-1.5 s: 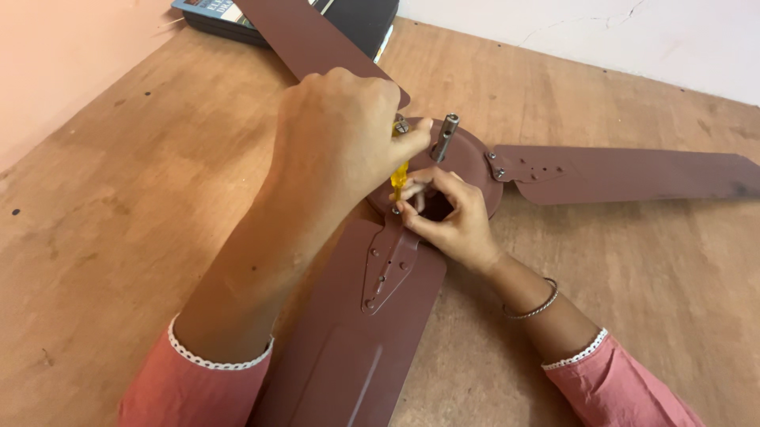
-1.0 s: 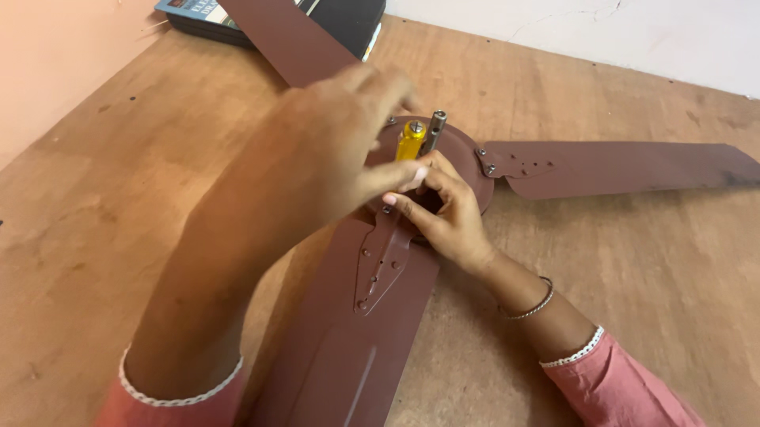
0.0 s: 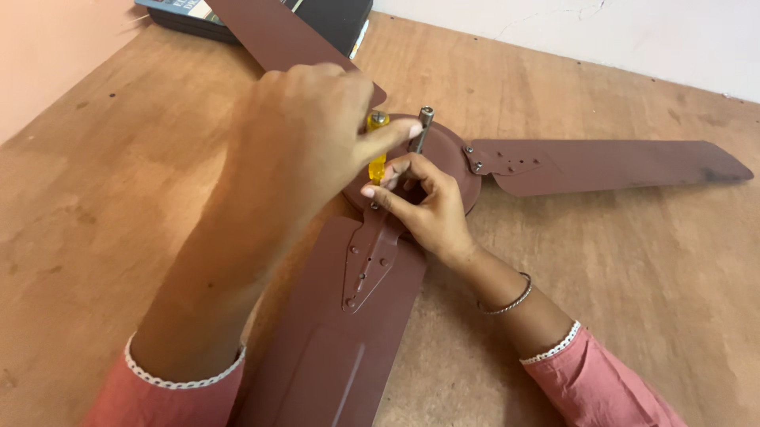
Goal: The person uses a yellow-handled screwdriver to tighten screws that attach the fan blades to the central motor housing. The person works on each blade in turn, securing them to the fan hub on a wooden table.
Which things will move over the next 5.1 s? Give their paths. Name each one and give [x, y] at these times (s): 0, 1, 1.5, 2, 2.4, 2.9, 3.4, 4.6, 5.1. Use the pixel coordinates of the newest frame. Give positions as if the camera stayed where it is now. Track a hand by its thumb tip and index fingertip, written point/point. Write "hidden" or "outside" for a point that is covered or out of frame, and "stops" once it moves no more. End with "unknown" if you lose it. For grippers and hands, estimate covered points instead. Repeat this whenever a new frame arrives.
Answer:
left hand: [412, 126]/[361, 107] [411, 174]/[407, 101] [396, 146]/[411, 114] [410, 152]/[361, 135] [422, 153]/[361, 129] [384, 151]/[402, 111] [415, 148]/[377, 131] [413, 145]/[379, 122] [392, 143]/[423, 100]
right hand: [368, 194]/[385, 182] [379, 199]/[384, 181] [379, 198]/[373, 181] [373, 210]/[381, 178] [370, 196]/[387, 183] [380, 188]/[368, 181] [375, 205]/[391, 192] [370, 201]/[390, 176] [377, 195]/[375, 176]

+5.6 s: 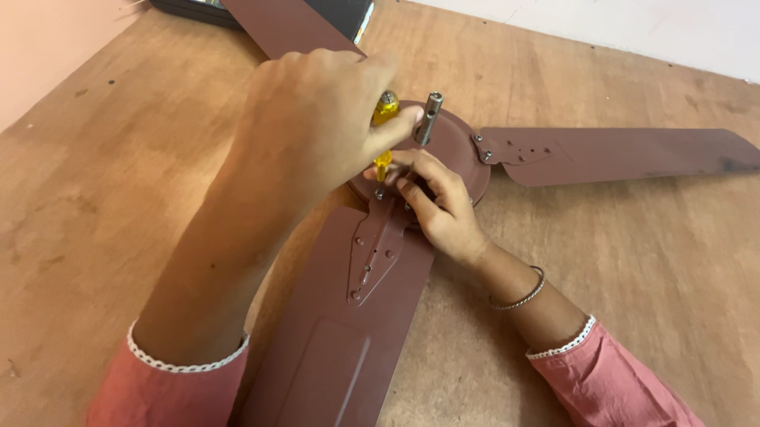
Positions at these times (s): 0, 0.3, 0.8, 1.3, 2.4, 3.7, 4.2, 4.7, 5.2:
yellow-handled screwdriver: [384, 138] [382, 134] [396, 133] [408, 129] [403, 132] [404, 132] [396, 125] [403, 126] [403, 131]
left hand: [416, 111]/[367, 102] [413, 117]/[357, 99] [419, 126]/[385, 98] [431, 127]/[412, 99] [429, 127]/[423, 78] [422, 141]/[429, 84] [414, 140]/[400, 98] [415, 135]/[396, 107] [411, 136]/[395, 111]

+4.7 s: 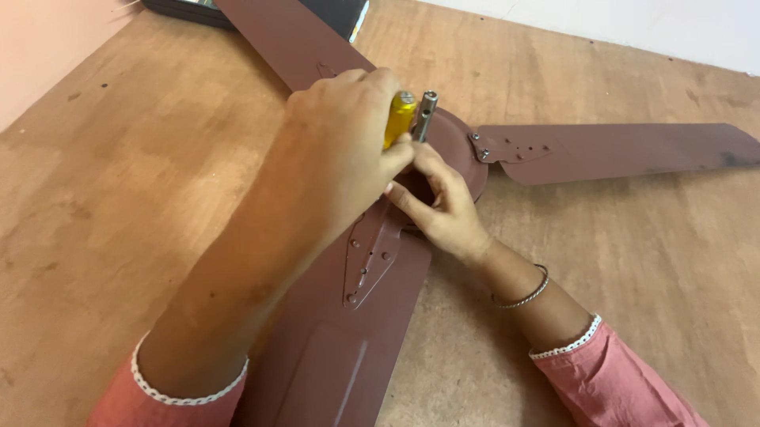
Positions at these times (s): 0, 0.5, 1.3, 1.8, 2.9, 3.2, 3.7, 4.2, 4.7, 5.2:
yellow-handled screwdriver: [397, 128] [397, 133] [405, 128] [418, 145] [419, 135] [393, 168] [389, 144] [392, 137] [393, 147] [380, 153]
left hand: [409, 137]/[389, 109] [405, 138]/[388, 113] [413, 142]/[403, 104] [427, 148]/[405, 120] [416, 140]/[398, 121] [407, 151]/[417, 119] [394, 156]/[391, 109] [416, 145]/[372, 134] [404, 161]/[382, 141] [376, 152]/[396, 125]
right hand: [387, 193]/[386, 160] [384, 191]/[387, 168] [389, 192]/[390, 160] [388, 191]/[398, 165] [385, 190]/[393, 173] [385, 196]/[390, 175] [383, 193]/[386, 177] [387, 192]/[391, 177] [380, 194]/[393, 177] [369, 195]/[389, 187]

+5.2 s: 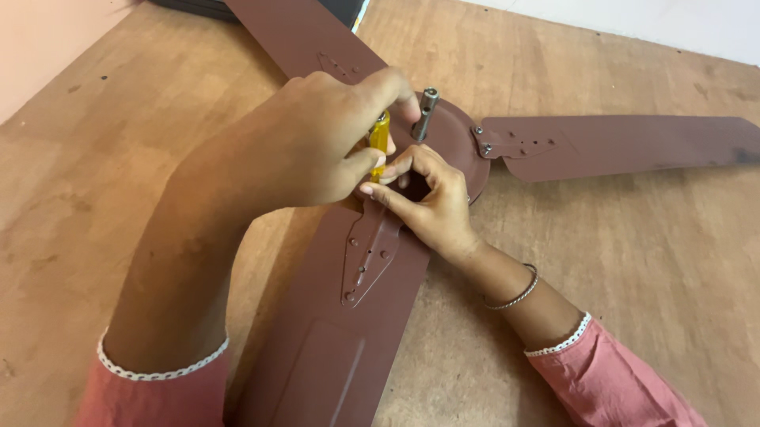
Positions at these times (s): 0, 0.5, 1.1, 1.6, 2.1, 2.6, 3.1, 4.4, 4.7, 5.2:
yellow-handled screwdriver: [378, 147] [382, 141] [384, 137] [400, 150] [416, 124] [429, 143] [437, 143] [440, 149] [444, 155] [431, 146]
left hand: [374, 146]/[394, 118] [402, 146]/[382, 113] [404, 130]/[384, 118] [412, 162]/[422, 148] [440, 118]/[408, 103] [446, 137]/[425, 118] [451, 148]/[443, 119] [459, 144]/[468, 89] [458, 131]/[473, 106] [456, 124]/[429, 98]
right hand: [368, 189]/[388, 181] [371, 187]/[390, 178] [381, 187]/[387, 178] [413, 183]/[397, 166] [435, 176]/[417, 158] [429, 179]/[422, 160] [427, 178]/[423, 159] [409, 202]/[426, 195] stops

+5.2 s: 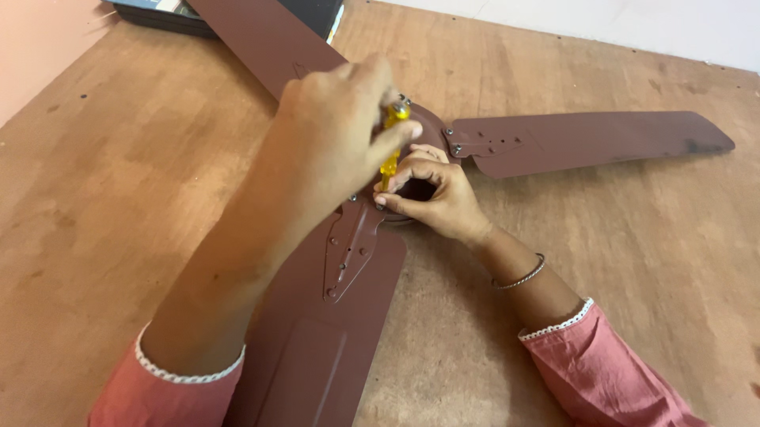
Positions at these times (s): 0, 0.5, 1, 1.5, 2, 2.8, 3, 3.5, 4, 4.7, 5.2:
yellow-handled screwdriver: [393, 145] [413, 139] [425, 124] [402, 159] [396, 152] hidden hidden hidden [396, 159] [413, 141] [412, 124]
left hand: [416, 122]/[388, 98] [430, 127]/[397, 98] [425, 140]/[408, 114] [415, 139]/[442, 105] [413, 135]/[401, 116] [422, 116]/[379, 100] [399, 103]/[358, 116] [429, 137]/[426, 88] [407, 153]/[428, 126] [428, 137]/[400, 108] [440, 117]/[414, 90]
right hand: [381, 203]/[393, 195] [394, 210]/[390, 186] [393, 204]/[389, 183] [387, 204]/[392, 189] [413, 201]/[391, 191] [408, 207]/[390, 183] [406, 210]/[389, 182] [393, 208]/[387, 174] [381, 215]/[379, 179] [412, 209]/[386, 173] [493, 125]/[481, 113]

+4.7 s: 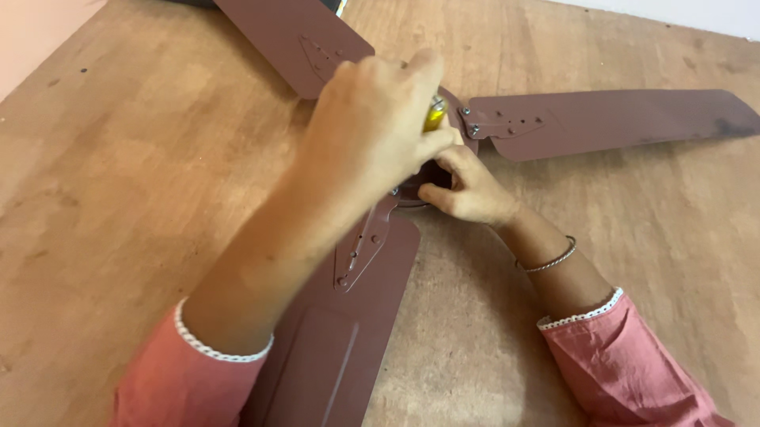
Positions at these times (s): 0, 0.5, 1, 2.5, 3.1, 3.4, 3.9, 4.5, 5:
yellow-handled screwdriver: [431, 123] [431, 105] [473, 42] [472, 30] [487, 26] [499, 20] [511, 8] [491, 23] [504, 19]
left hand: [447, 119]/[418, 87] [462, 97]/[435, 68] [494, 38]/[472, 12] [492, 25]/[463, 5] [514, 25]/[488, 6] [517, 6]/[509, 2] [537, 5]/outside outside [543, 7]/outside
right hand: [426, 196]/[400, 158] [514, 108]/[502, 95] [463, 103]/[460, 99] [480, 98]/[475, 82] [470, 90]/[478, 85] [467, 91]/[478, 82] [473, 91]/[478, 82] [466, 94]/[479, 78] [468, 87]/[476, 67]

